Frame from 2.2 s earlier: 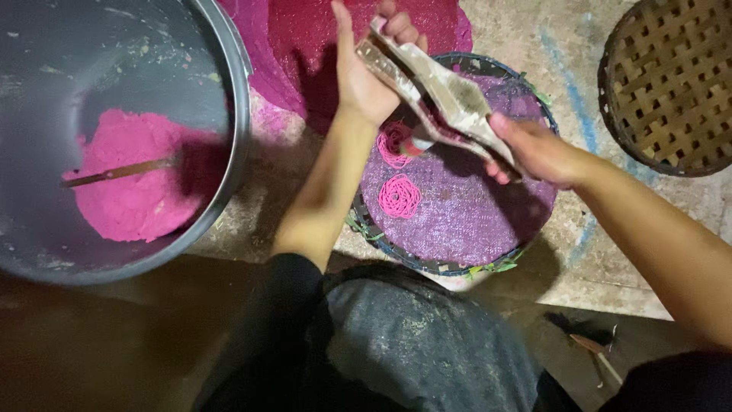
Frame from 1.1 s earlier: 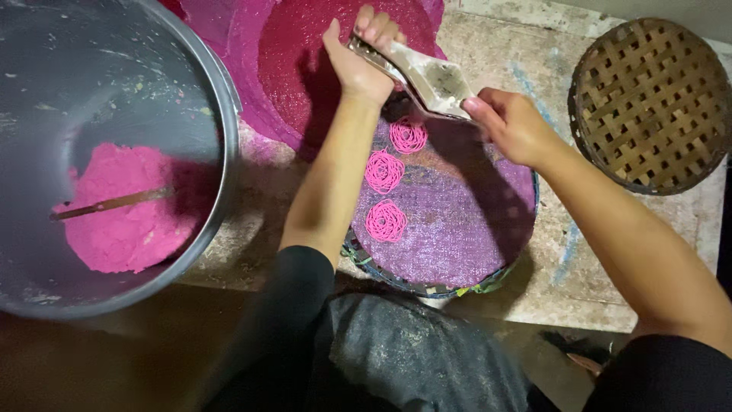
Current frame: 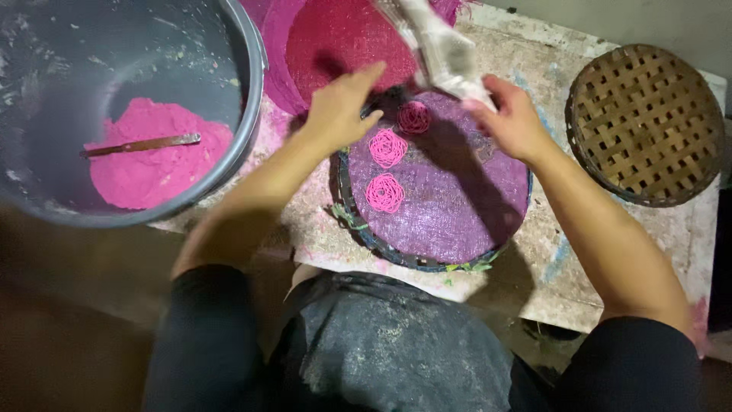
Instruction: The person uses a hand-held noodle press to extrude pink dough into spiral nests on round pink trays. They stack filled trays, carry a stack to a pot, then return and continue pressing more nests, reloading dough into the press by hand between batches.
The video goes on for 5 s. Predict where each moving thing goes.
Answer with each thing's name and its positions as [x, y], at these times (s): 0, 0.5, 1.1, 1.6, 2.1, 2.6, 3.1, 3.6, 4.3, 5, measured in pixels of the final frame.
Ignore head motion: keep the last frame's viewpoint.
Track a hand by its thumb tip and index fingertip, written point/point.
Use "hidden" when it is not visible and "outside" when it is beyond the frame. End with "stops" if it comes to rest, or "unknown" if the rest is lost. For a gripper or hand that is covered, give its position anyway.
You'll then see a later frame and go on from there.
hand-held noodle press: [446, 57] [196, 244] [87, 114] [24, 116] [7, 117] outside [65, 107] outside [62, 96] [54, 107]
narrow wooden spatula: [143, 144] [143, 144] [142, 141] [141, 138] [142, 138] [145, 137] [40, 61] [1, 126] outside [4, 66]
left hand: [387, 112]/[382, 66] [219, 225]/[248, 220] [72, 154]/[112, 159] [56, 129]/[42, 119] [45, 125]/[21, 113] [34, 111]/outside [85, 126]/[56, 84] [18, 105]/outside [68, 106]/[25, 63] [82, 136]/[37, 80]
right hand: [462, 102]/[466, 101] [244, 246]/[262, 199] [149, 43]/[101, 23] [191, 132]/[195, 125] [200, 156]/[209, 154] [201, 135]/[200, 133] [94, 107]/[87, 101] [86, 138]/[54, 105] [59, 78]/[70, 74] [44, 119]/[45, 109]

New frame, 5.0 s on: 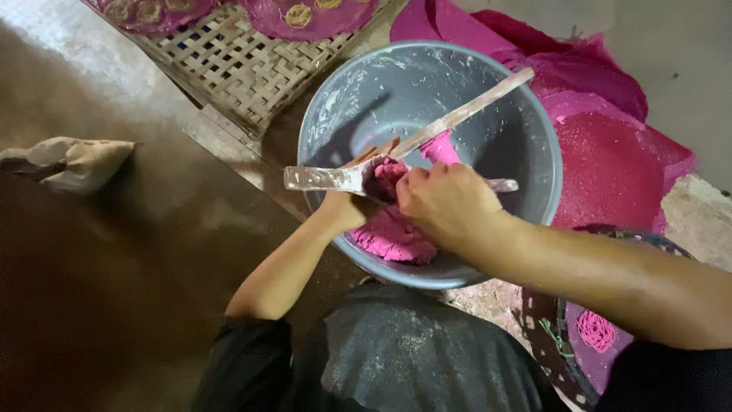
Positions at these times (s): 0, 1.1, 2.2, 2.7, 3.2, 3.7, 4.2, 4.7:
hand-held noodle press: [389, 169] [366, 150] [345, 144] [329, 115] [335, 148] [333, 132] [364, 149] [377, 165]
narrow wooden spatula: [492, 185] [431, 179] [401, 169] [391, 193] [448, 117] [451, 127] [443, 133] [429, 173]
left hand: [392, 196]/[393, 149] [364, 153]/[350, 107] [361, 154]/[336, 113] [341, 140]/[326, 98] [333, 192]/[348, 171] [352, 170]/[355, 149] [378, 185]/[346, 115] [378, 173]/[374, 141]
right hand: [426, 198]/[427, 189] [452, 184]/[440, 175] [428, 196]/[408, 160] [423, 206]/[412, 183] [480, 149]/[460, 105] [471, 156]/[446, 147] [460, 151]/[460, 141] [443, 177]/[438, 176]

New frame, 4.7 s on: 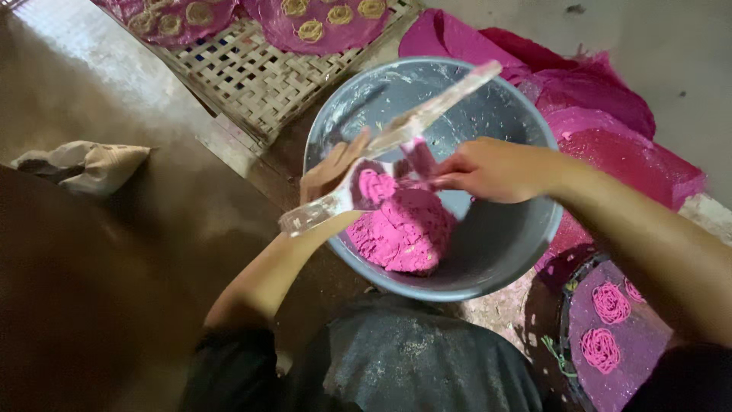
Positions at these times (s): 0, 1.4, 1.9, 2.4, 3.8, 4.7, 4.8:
hand-held noodle press: [375, 174] [314, 121] [412, 211] [415, 247] [430, 183] outside outside
narrow wooden spatula: [426, 183] [390, 206] hidden hidden hidden [404, 236] [404, 236]
round tray with purple mesh liner: [635, 334] [635, 334] [635, 334] [635, 334] [635, 334] [634, 361] [625, 340]
left hand: [376, 182]/[373, 151] [337, 161]/[337, 150] [410, 244]/[414, 210] [403, 253]/[414, 211] unknown
right hand: [438, 186]/[434, 185] [416, 215]/[404, 184] [482, 200]/[497, 120] [449, 288]/[465, 210] [452, 250]/[447, 202] outside outside

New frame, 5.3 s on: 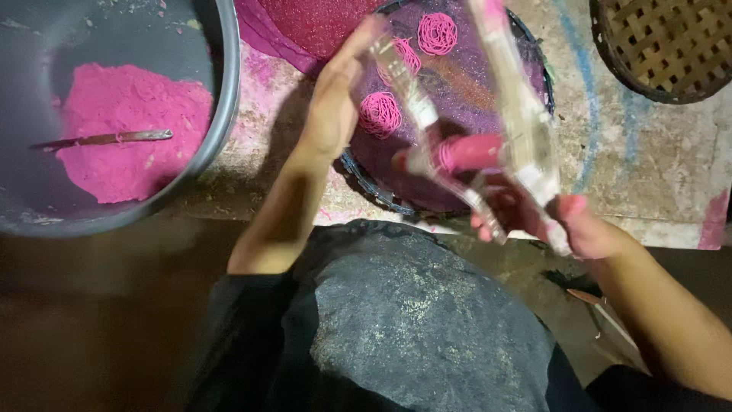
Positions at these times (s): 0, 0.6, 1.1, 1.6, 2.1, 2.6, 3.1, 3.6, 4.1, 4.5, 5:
hand-held noodle press: [480, 158] [486, 175] [451, 147] [456, 145] [463, 135] [500, 125] [547, 160] [583, 145] [567, 112] [441, 149] [470, 124]
left hand: [356, 61]/[379, 23] [369, 99]/[427, 34] [340, 60]/[376, 50] [343, 45]/[381, 41] [357, 41]/[397, 61] [382, 169]/[394, 136] [372, 172]/[370, 143] [411, 163]/[411, 136] [76, 66]/[74, 18] [287, 32]/outside [359, 45]/[379, 31]
right hand: [572, 199]/[476, 178] [553, 194]/[490, 210] [507, 175]/[479, 197] [506, 172]/[487, 203] [516, 160]/[488, 185] [545, 174]/[499, 159] [577, 228]/[519, 184] [609, 213]/[542, 164] [603, 189]/[528, 151] [519, 165]/[454, 176] [525, 137]/[503, 167]

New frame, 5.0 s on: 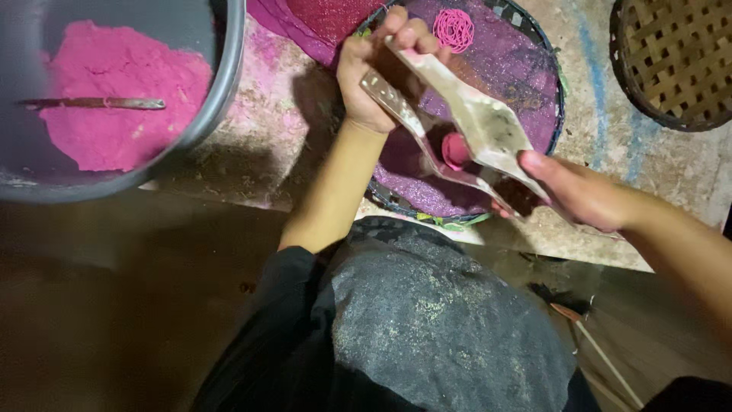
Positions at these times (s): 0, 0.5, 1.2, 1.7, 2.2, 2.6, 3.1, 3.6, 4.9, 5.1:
hand-held noodle press: [475, 137] [472, 132] [466, 121] [497, 107] [479, 86] [472, 68] [463, 56] [458, 48] [466, 27] [485, 31]
left hand: [368, 42]/[391, 29] [352, 34]/[383, 42] [361, 15]/[410, 26] [391, 126]/[388, 86] outside outside outside [369, 36]/[405, 63] outside outside
right hand: [529, 157]/[503, 184] [512, 156]/[506, 182] [508, 145]/[489, 149] [541, 138]/[503, 155] [531, 101]/[504, 149] [514, 93]/[507, 127] [509, 77]/[505, 104] [502, 74]/[484, 98] [512, 47]/[498, 85] [529, 49]/[523, 79]

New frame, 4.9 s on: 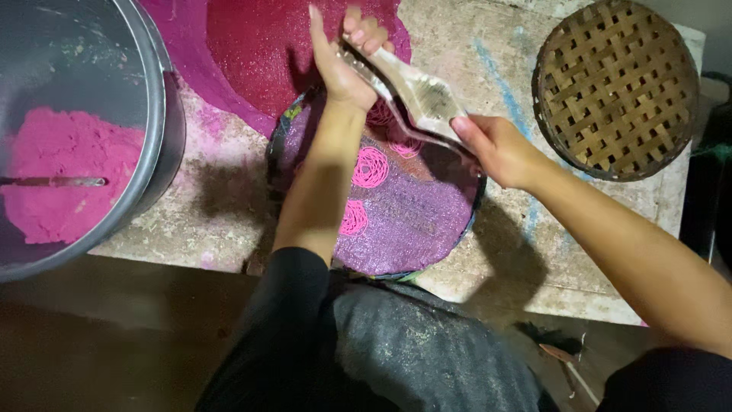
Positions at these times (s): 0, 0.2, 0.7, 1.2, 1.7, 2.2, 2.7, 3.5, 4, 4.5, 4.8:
hand-held noodle press: [423, 103] [440, 104] [447, 95] [443, 181] [425, 214] [437, 217] [453, 202] [507, 237] [514, 258] [320, 353] [310, 370]
left hand: [314, 9]/[348, 36] [330, 20]/[360, 43] [381, 63]/[411, 90] [330, 100]/[379, 95] [336, 124]/[358, 150] [352, 123]/[372, 147] [390, 134]/[431, 152] [393, 261]/[396, 254] [384, 231]/[394, 221] [356, 335]/[370, 324] [314, 332]/[309, 318]
right hand: [459, 119]/[457, 144] [475, 119]/[478, 138] [483, 110]/[485, 135] [495, 189]/[473, 223] [464, 235]/[460, 249] [473, 235]/[473, 253] [490, 227]/[490, 249] [523, 289]/[493, 260] [523, 311]/[492, 280] [387, 368]/[401, 312] [389, 370]/[411, 333]

